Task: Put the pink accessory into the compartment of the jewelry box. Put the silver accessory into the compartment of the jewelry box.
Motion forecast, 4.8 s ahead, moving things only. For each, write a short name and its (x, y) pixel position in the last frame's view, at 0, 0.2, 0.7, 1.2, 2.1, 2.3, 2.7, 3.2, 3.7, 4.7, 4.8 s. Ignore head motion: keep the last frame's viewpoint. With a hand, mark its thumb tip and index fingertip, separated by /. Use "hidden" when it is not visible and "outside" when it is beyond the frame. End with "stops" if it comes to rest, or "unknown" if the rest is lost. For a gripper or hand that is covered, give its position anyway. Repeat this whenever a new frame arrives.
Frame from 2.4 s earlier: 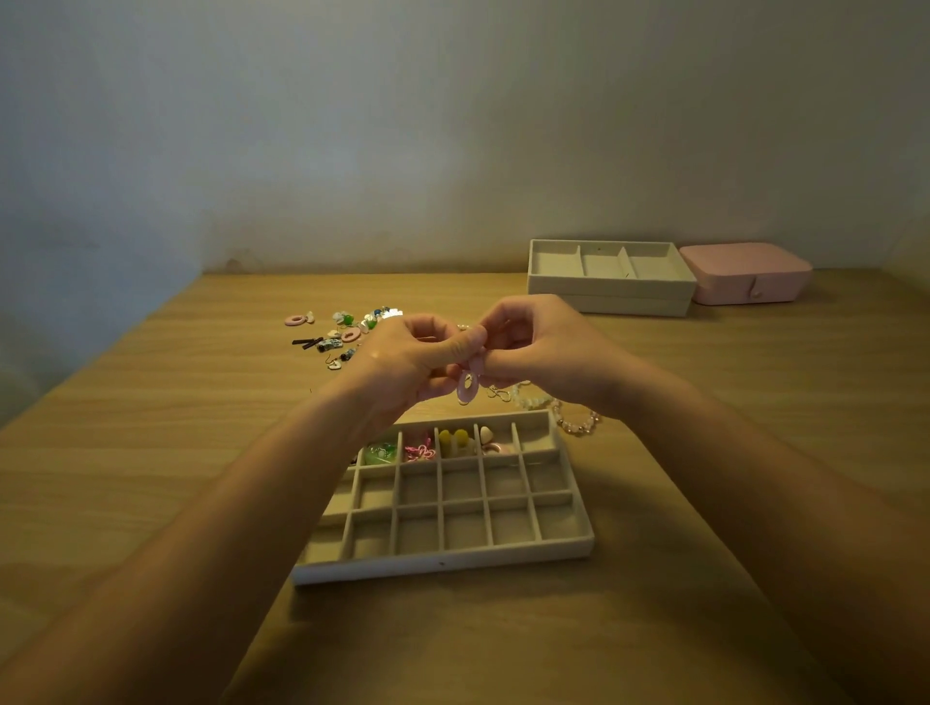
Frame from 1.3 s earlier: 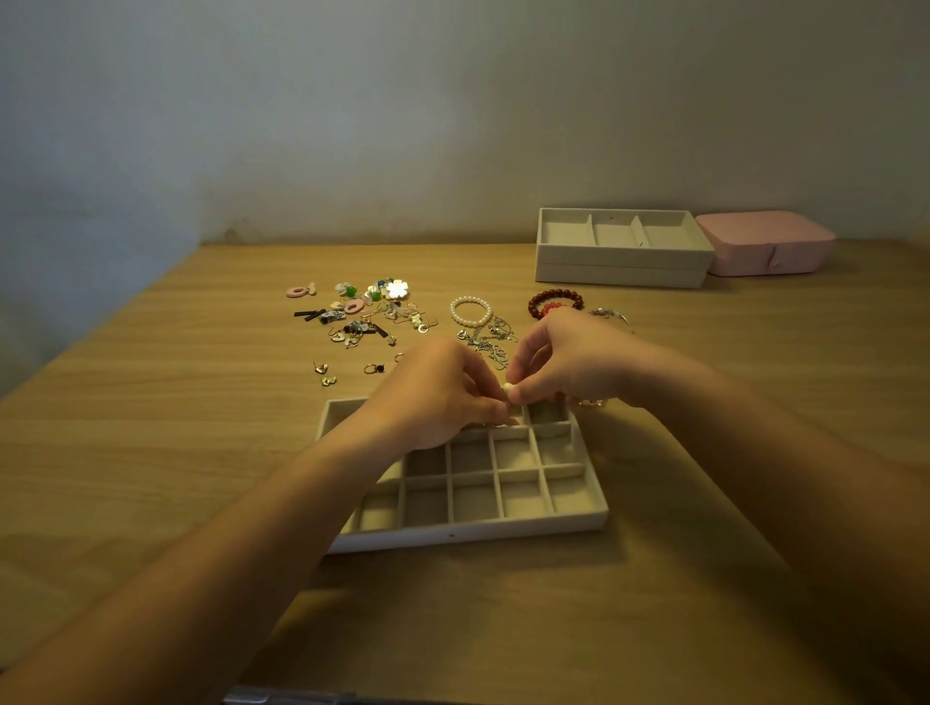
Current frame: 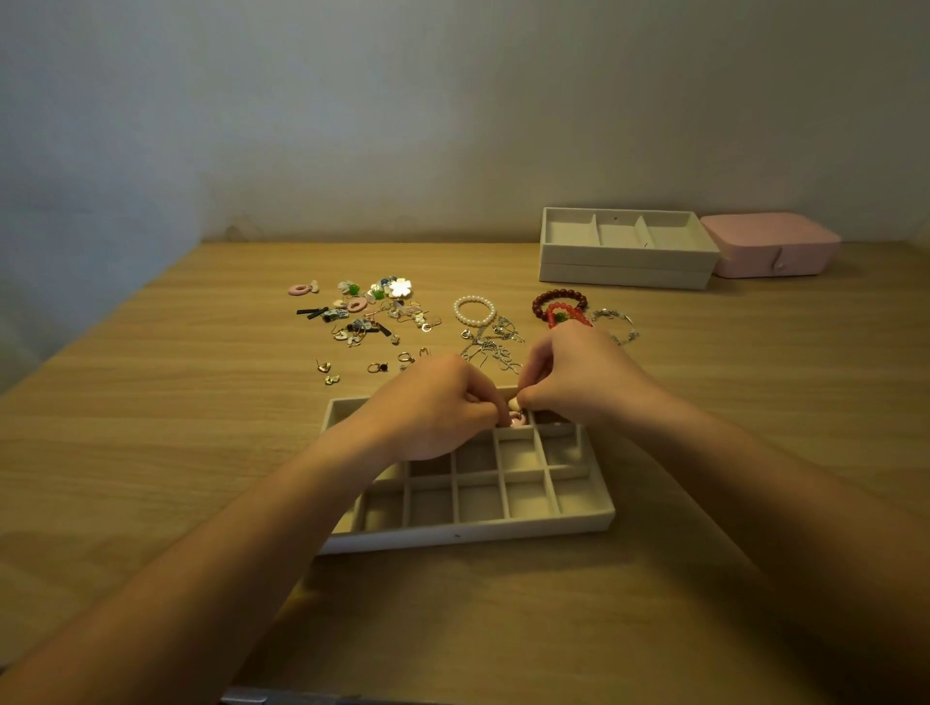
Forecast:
silver triangle earring: (324, 368) (324, 368) (324, 368) (324, 368) (446, 293) (504, 299) (551, 296) (539, 325) (538, 346) (540, 412) (539, 412)
left hand: (499, 406)/(517, 424) (497, 397)/(519, 412) (401, 344)/(424, 353) (325, 346)/(323, 341) (443, 307)/(458, 309) (497, 304)/(505, 300) (515, 312)/(534, 314) (532, 323)/(535, 331) (541, 351)/(543, 349) (514, 384)/(532, 377) (513, 383)/(530, 374)
right hand: (520, 397)/(517, 399) (514, 392)/(521, 391) (463, 351)/(477, 346) (367, 334)/(359, 340) (451, 311)/(450, 299) (506, 309)/(504, 300) (563, 306)/(549, 298) (553, 322)/(542, 322) (539, 356)/(530, 344) (535, 405)/(531, 399) (536, 405)/(533, 400)

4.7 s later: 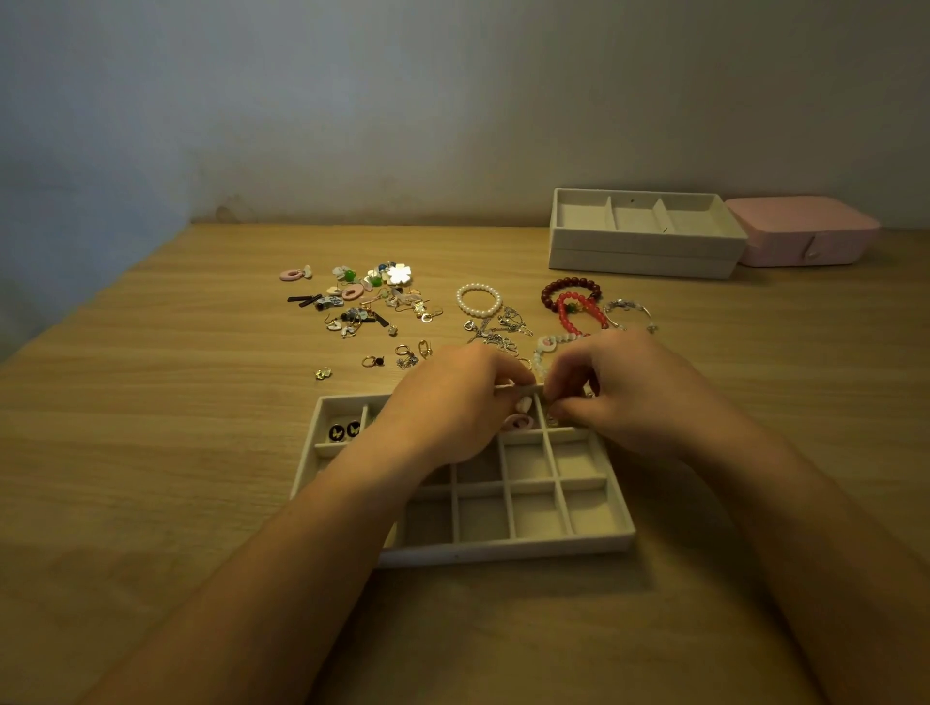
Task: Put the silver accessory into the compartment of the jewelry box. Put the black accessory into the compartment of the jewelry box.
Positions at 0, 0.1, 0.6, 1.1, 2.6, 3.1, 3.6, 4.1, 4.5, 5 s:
small metal stud earring: (323, 374) (323, 374) (323, 374) hidden (312, 320) (308, 314) (343, 367) stops
small gold charm earring: (392, 331) (392, 331) (392, 331) (392, 331) (392, 331) (392, 331) (392, 331) (393, 332) (390, 327) (377, 285)
left hand: (522, 383)/(541, 375) (521, 382)/(540, 372) (527, 382)/(540, 376) (478, 343)/(478, 342) (300, 314)/(324, 303) (303, 318)/(303, 301) (343, 370)/(340, 355) (318, 303)/(329, 296) (315, 294)/(326, 287) (372, 297)/(371, 276)
right hand: (544, 407)/(541, 401) (545, 406)/(543, 401) (554, 392)/(534, 391) (511, 342)/(491, 341) (319, 317)/(309, 312) (344, 291)/(332, 288) (418, 301)/(407, 299) (379, 323)/(387, 318) (391, 324)/(389, 324) (371, 280)/(360, 285)

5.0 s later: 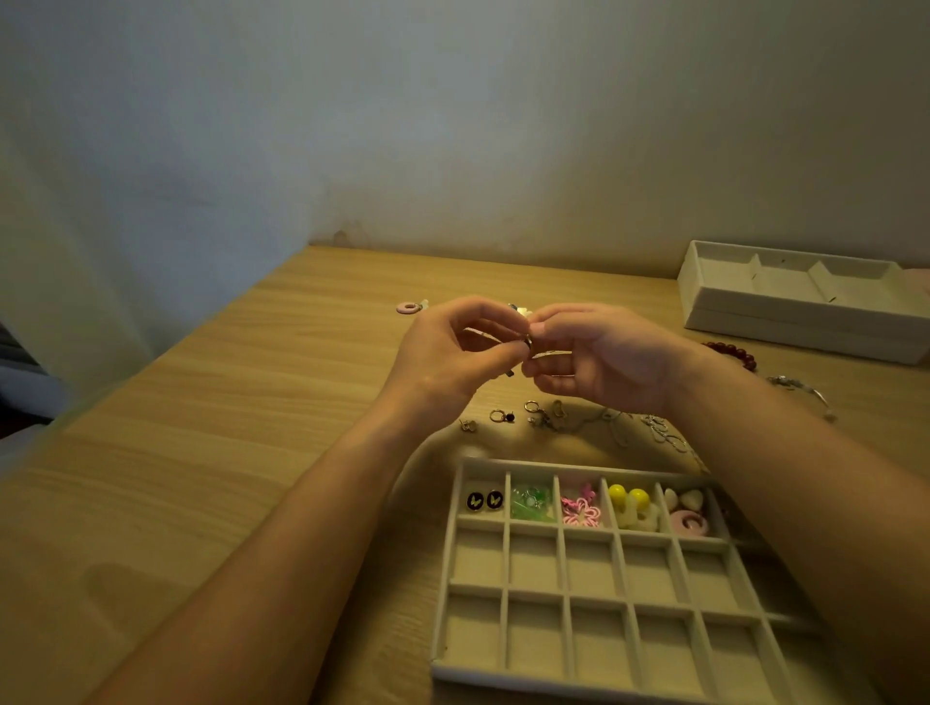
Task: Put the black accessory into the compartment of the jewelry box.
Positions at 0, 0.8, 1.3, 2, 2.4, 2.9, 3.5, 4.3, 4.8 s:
small gold charm earring: (529, 340) (501, 320) (507, 354) (516, 395) stops
left hand: (524, 352)/(526, 330) (495, 326)/(492, 318) (488, 381)/(485, 358) (482, 344)/(486, 337) (513, 335)/(518, 329) (479, 323)/(488, 318) (472, 310)/(489, 304) (466, 314)/(481, 308) (468, 365)/(474, 355)
right hand: (523, 335)/(507, 337) (530, 309)/(516, 327) (574, 344)/(562, 343) (601, 359)/(592, 353) (597, 391)/(594, 377) (563, 341)/(549, 338) (520, 342)/(514, 341) (543, 335)/(537, 337) (548, 322)/(537, 331)

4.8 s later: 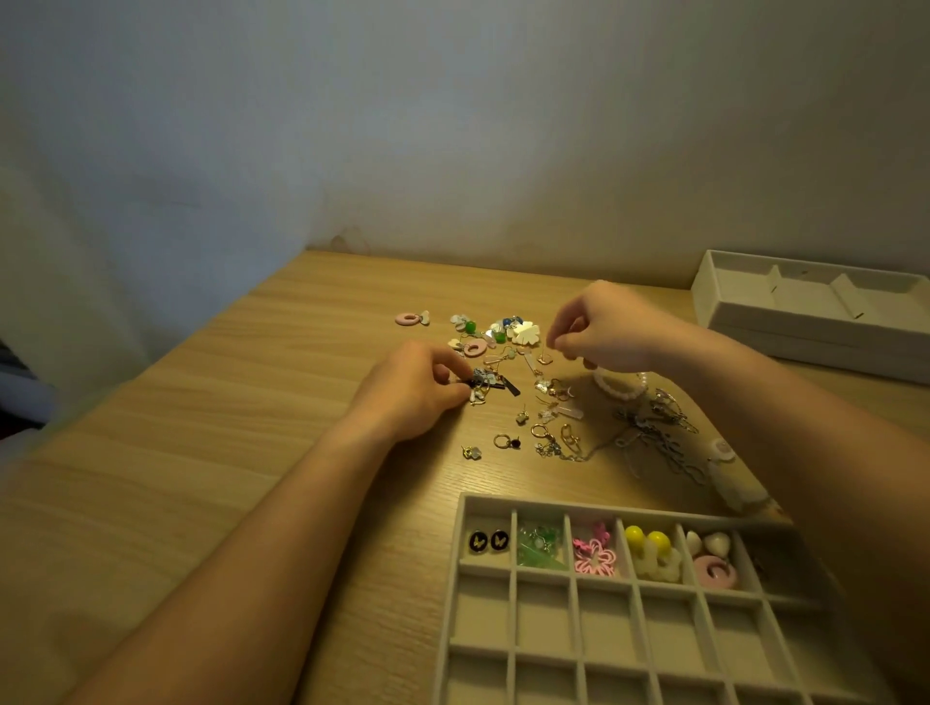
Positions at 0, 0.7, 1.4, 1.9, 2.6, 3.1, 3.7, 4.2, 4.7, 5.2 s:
black and white tassel earring: hidden (455, 356) (455, 356) (455, 356) (455, 356) (438, 353) (444, 368) (449, 391) stops
left hand: (471, 383)/(478, 372) (451, 374)/(452, 354) (449, 383)/(447, 361) (446, 377)/(454, 363) (462, 385)/(474, 376) (393, 345)/(417, 330) (420, 374)/(441, 358) (468, 355)/(484, 324) (434, 354)/(455, 348) (443, 349)/(454, 327)
right hand: (557, 339)/(545, 348) (518, 360)/(510, 357) (497, 375)/(490, 378) (490, 380)/(475, 378) (488, 374)/(465, 368) (514, 345)/(480, 336) (544, 346)/(484, 348) (557, 348)/(502, 322) (497, 342)/(474, 339) (475, 341)/(466, 335)

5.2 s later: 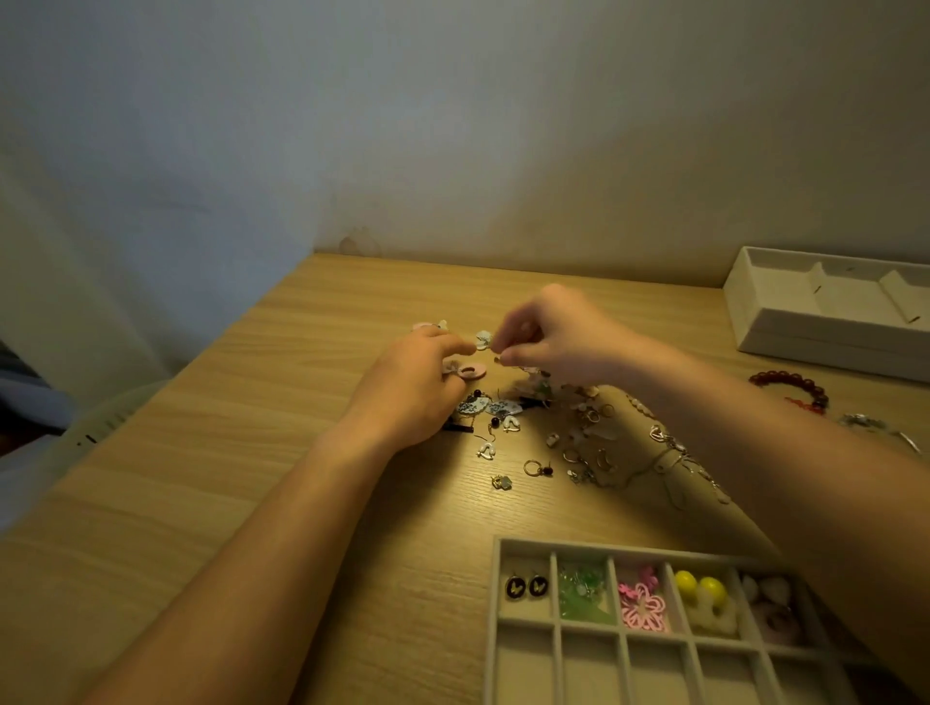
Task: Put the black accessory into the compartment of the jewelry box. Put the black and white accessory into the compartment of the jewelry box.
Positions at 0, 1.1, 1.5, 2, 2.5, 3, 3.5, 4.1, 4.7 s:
silver triangle earring: (497, 356) (923, 541) (859, 598) (833, 609) (825, 606) (861, 624) (850, 621) stops
left hand: (465, 367)/(476, 341) outside/(913, 535) (855, 585)/(838, 565) (830, 600)/(847, 595) (815, 591)/(836, 586) (807, 574)/(834, 585) (723, 514)/(770, 532) (435, 406)/(457, 387) (453, 377)/(465, 378)
right hand: (499, 357)/(489, 351) outside/(908, 531) (867, 607)/(853, 613) (844, 594)/(818, 588) (849, 601)/(819, 590) (887, 580)/(856, 601) (822, 494)/(795, 527) (537, 383)/(500, 396) (566, 371)/(531, 382)

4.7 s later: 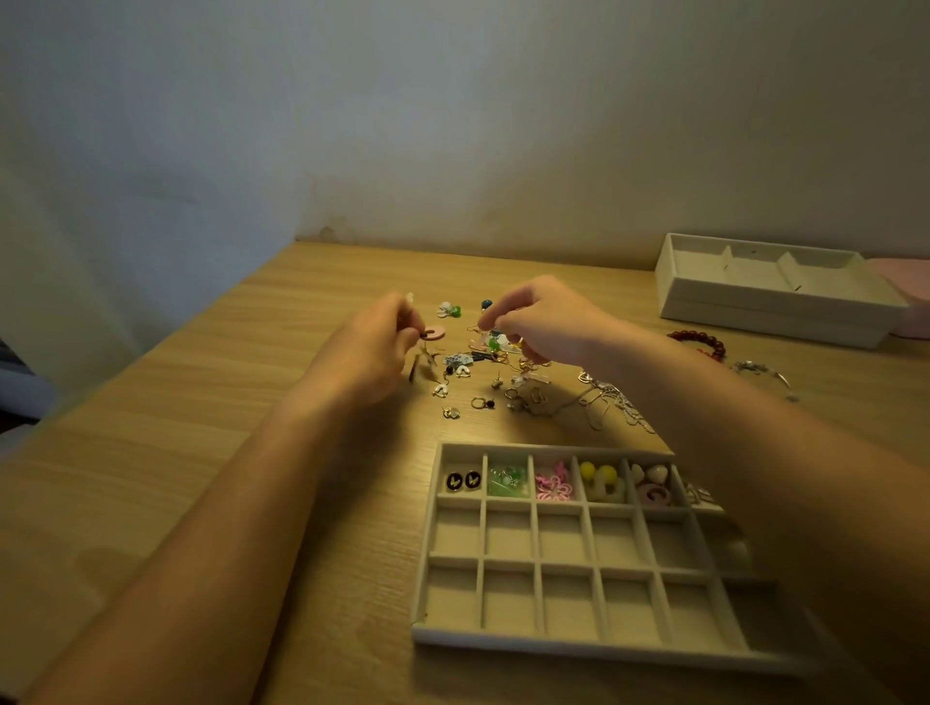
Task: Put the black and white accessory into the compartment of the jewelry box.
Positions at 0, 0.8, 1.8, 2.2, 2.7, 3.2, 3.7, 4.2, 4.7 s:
black and white tassel earring: (429, 356) (498, 320) (562, 345) (526, 351) (521, 379) (517, 408) (497, 372) (479, 416) (478, 484)
left hand: (412, 328)/(422, 329) (459, 267)/(471, 265) (486, 313)/(499, 308) (467, 354)/(477, 350) (493, 320)/(545, 349) (512, 410)/(519, 392) (475, 434)/(482, 413) (442, 478)/(456, 461) (454, 527)/(479, 519)
right hand: (504, 319)/(475, 327) (518, 341)/(500, 347) (560, 341)/(542, 357) (538, 335)/(547, 338) (491, 338)/(508, 348) (535, 402)/(516, 386) (515, 351)/(497, 343) (498, 375)/(489, 366) (484, 440)/(470, 430)

